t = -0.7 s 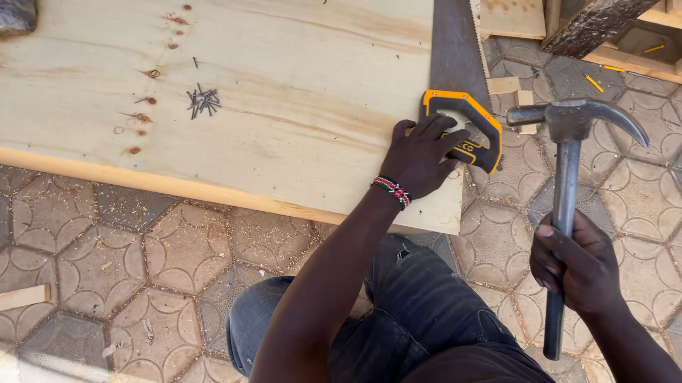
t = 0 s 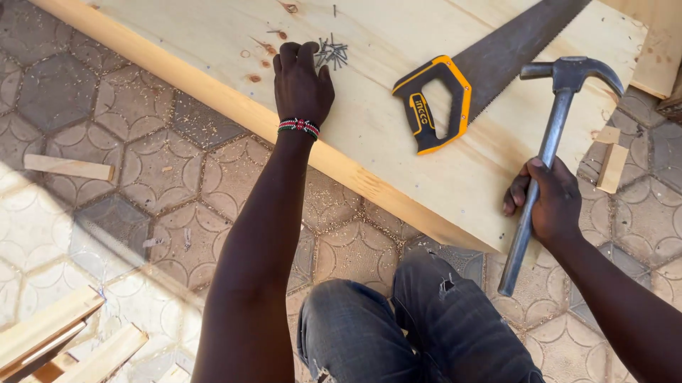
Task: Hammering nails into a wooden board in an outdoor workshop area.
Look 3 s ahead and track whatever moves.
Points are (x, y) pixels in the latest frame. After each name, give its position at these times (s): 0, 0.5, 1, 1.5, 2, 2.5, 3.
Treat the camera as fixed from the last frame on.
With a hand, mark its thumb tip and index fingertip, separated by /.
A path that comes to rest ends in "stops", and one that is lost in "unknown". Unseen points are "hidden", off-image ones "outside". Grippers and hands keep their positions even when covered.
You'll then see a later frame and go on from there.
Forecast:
steel claw hammer: (548, 149) (540, 125) (521, 122) (548, 67) (581, 44) (560, 45) (597, 41)
small bunch of nails: (331, 52) (337, 40) outside (419, 37) (486, 89) (553, 142) (541, 142)
left hand: (322, 71)/(316, 50) (328, 52)/(327, 45) outside/(349, 5) (581, 209)/(575, 218) (634, 216)/(630, 218) (549, 143)/(559, 146) (541, 139)/(548, 143)
right hand: (533, 161)/(524, 175) (520, 143)/(524, 156) (511, 138)/(505, 154) (581, 77)/(570, 80) (600, 73)/(594, 50) (567, 76)/(571, 48) (599, 78)/(614, 45)

